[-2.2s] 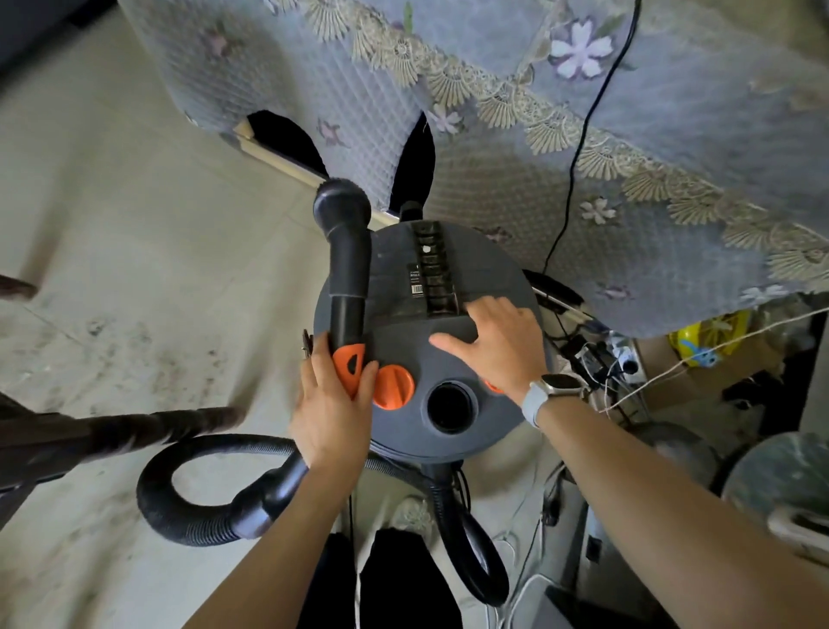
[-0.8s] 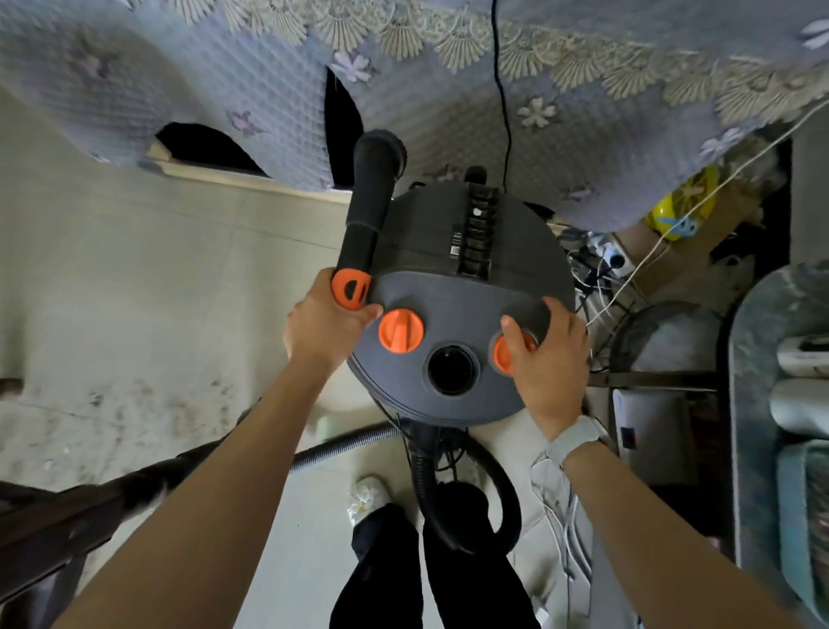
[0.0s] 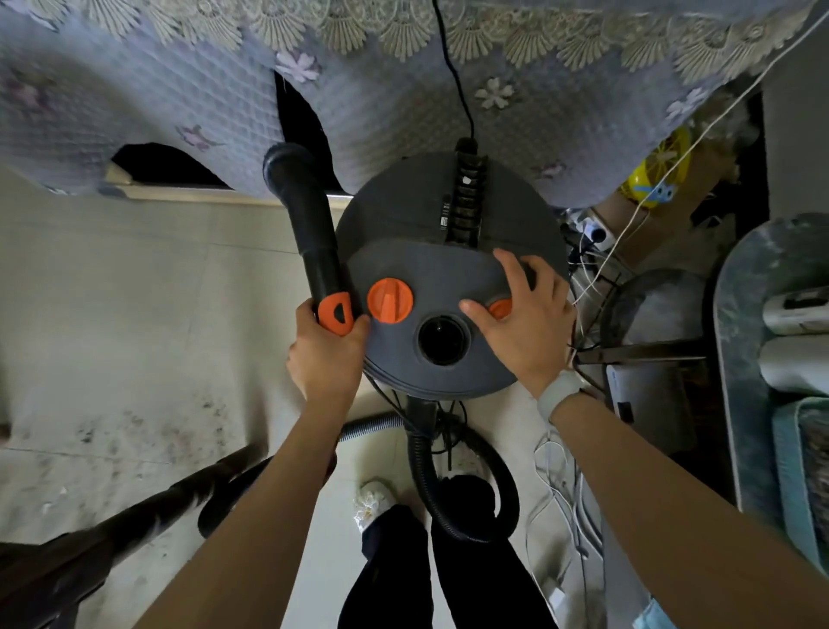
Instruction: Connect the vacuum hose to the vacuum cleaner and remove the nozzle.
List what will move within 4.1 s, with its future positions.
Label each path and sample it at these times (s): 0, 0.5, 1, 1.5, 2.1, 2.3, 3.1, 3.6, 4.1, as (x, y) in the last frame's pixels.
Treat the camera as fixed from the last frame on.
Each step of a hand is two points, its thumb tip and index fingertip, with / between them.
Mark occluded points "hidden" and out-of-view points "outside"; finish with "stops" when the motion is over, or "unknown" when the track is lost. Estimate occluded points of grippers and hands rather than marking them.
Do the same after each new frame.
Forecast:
grey canister vacuum cleaner: (449, 276) (495, 269) (508, 252) (510, 239) (514, 230) stops
black vacuum hose with orange-collared handle and brush nozzle: (335, 313) (392, 250) (406, 234) (420, 266) (364, 413) (328, 424) (310, 492) (318, 486) (328, 478)
left hand: (362, 311)/(322, 298) (416, 256)/(385, 232) (435, 235)/(399, 212) (445, 265)/(415, 239) (397, 399)/(383, 397) (358, 402)/(348, 402) (324, 492)/(322, 492) (341, 485)/(332, 485) (350, 472)/(337, 470)
right hand: (464, 298)/(500, 253) (513, 269)/(561, 242) (532, 250)/(587, 208) (557, 277)/(596, 239) (461, 454)/(447, 435) (400, 509)/(388, 499) (416, 465)/(450, 428) (457, 456)/(460, 438) (470, 513)/(474, 516)

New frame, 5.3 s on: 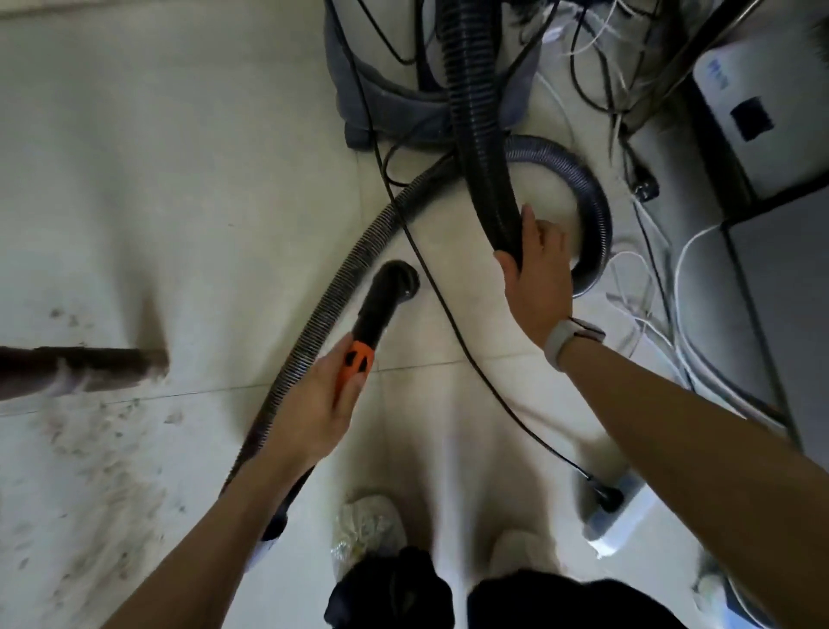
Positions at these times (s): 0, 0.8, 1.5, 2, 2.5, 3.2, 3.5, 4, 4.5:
black vacuum hose with orange-collared handle and brush nozzle: (356, 362) (393, 409) (396, 429) (427, 422) (496, 478) hidden hidden hidden hidden
black power cord: (464, 348) (493, 409) (529, 399) (439, 438) (418, 471) hidden (426, 314) stops
left hand: (361, 363)/(355, 323) (400, 420)/(393, 379) (402, 438)/(397, 399) (428, 438)/(430, 397) (453, 482)/(425, 485) unknown
right hand: (499, 247)/(531, 203) (490, 400)/(485, 387) (525, 379)/(523, 376) (472, 385)/(463, 391) (548, 401)/(555, 401) unknown

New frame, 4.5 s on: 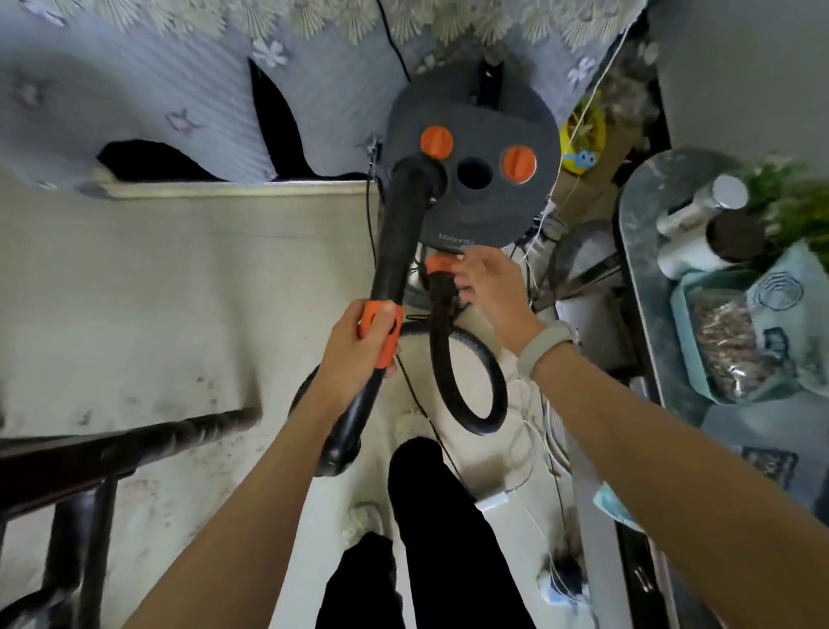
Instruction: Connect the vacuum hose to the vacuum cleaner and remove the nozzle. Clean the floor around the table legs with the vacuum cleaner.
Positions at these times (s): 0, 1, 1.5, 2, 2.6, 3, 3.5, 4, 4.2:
black vacuum hose with orange-collared handle and brush nozzle: (380, 331) (416, 234) (378, 242) (348, 240) (315, 292) (276, 473) outside outside outside
left hand: (389, 304)/(392, 315) (422, 207)/(421, 221) (383, 218)/(383, 229) (353, 217)/(351, 227) (305, 257)/(320, 276) (251, 449)/(272, 439) outside outside outside
right hand: (462, 262)/(452, 261) (518, 155)/(523, 178) (467, 153)/(478, 172) (440, 131)/(447, 162) (375, 284)/(377, 297) (307, 514)/(321, 501) outside outside outside

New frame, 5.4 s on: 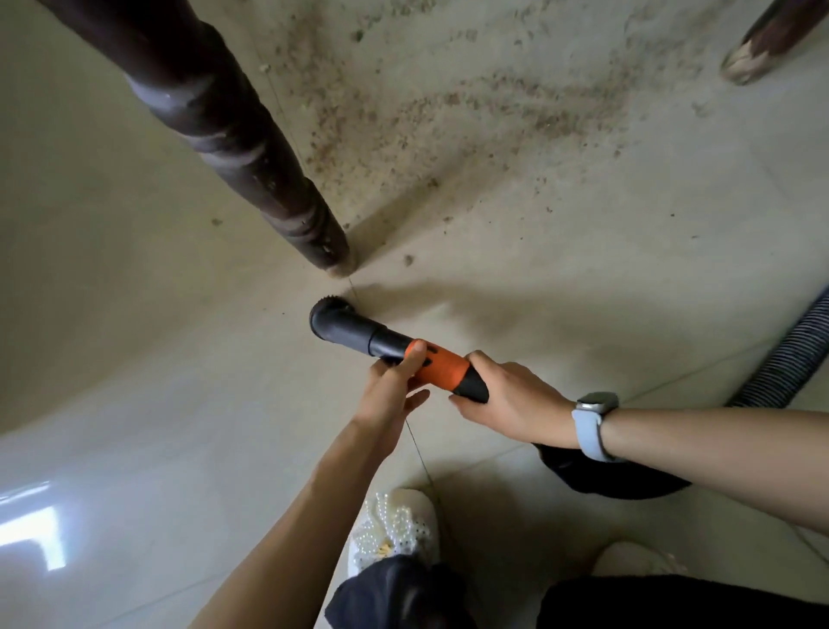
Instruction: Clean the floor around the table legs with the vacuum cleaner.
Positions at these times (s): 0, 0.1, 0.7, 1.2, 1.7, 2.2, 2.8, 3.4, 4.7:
black vacuum hose with orange-collared handle and brush nozzle: (438, 366) (410, 361) (465, 413) (517, 373) (487, 371) (467, 421) (458, 447) (474, 392) (454, 262)
left hand: (420, 343)/(420, 347) (398, 342)/(400, 346) (441, 394)/(449, 401) (501, 344)/(504, 352) (471, 345)/(470, 353) (449, 401)/(456, 403) (441, 429)/(450, 432) (450, 370)/(448, 372) (453, 244)/(450, 258)
right hand: (448, 393)/(468, 379) (428, 390)/(449, 374) (470, 440)/(498, 423) (515, 402)/(550, 400) (488, 401)/(512, 397) (476, 451)/(495, 439) (478, 471)/(494, 459) (481, 424)/(506, 405) (483, 307)/(510, 322)

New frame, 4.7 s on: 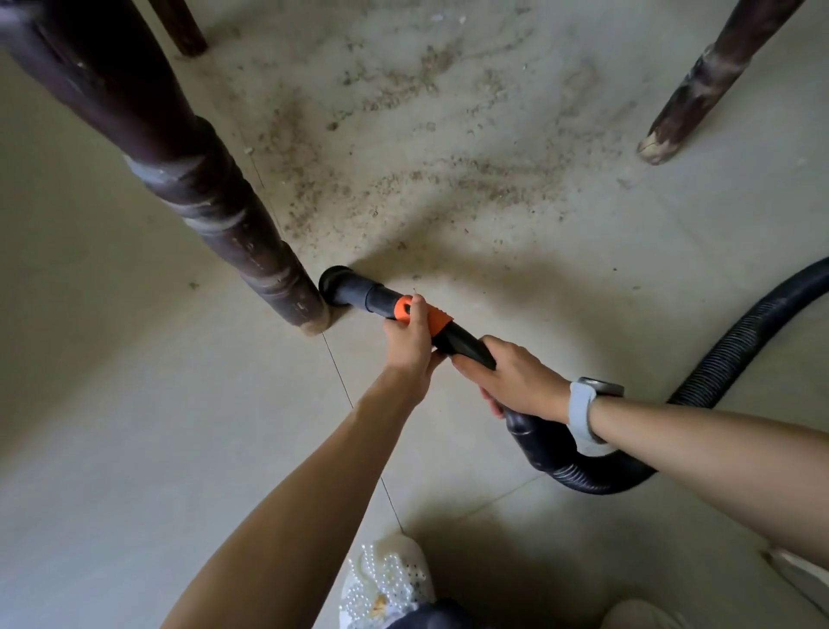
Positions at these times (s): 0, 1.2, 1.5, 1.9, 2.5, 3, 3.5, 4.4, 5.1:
black vacuum hose with orange-collared handle and brush nozzle: (422, 315) (335, 248) (386, 277) (337, 233) (379, 266) (415, 310) (394, 290) (503, 308) (426, 251)
left hand: (421, 299)/(419, 312) (354, 242)/(359, 260) (406, 272)/(407, 291) (357, 234)/(364, 249) (400, 262)/(400, 283) (435, 306)/(430, 330) (414, 287)/(415, 305) (525, 310)/(519, 329) (439, 241)/(420, 273)
right hand: (451, 355)/(477, 369) (396, 309)/(422, 310) (449, 346)/(470, 351) (397, 292)/(423, 293) (438, 335)/(460, 341) (486, 387)/(505, 390) (461, 360)/(481, 359) (574, 388)/(585, 388) (486, 294)/(500, 302)

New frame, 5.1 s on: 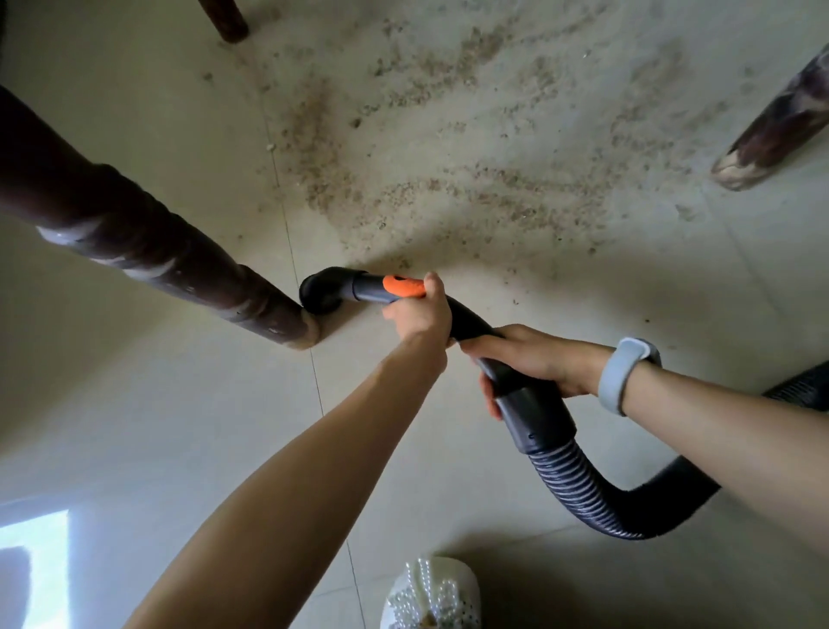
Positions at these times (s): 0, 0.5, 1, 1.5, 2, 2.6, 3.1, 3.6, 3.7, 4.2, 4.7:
black vacuum hose with orange-collared handle and brush nozzle: (405, 288) (404, 300) (407, 350) (547, 396) (723, 430) (713, 417) (780, 466) (787, 499) (780, 513) outside outside
left hand: (428, 275)/(409, 302) (428, 287)/(416, 309) (437, 341)/(441, 358) (587, 401)/(581, 408) (777, 455)/(752, 455) (746, 434)/(724, 441) (805, 426)/(744, 424) (821, 467)/(763, 453) (809, 487)/(759, 478) outside outside
right hand: (458, 350)/(469, 365) (461, 366)/(472, 378) (474, 435)/(494, 428) (618, 517)/(643, 512) (758, 579)/(799, 591) (696, 502)/(719, 483) (783, 514)/(768, 519) (778, 536)/(772, 559) (766, 555)/(758, 573) outside outside

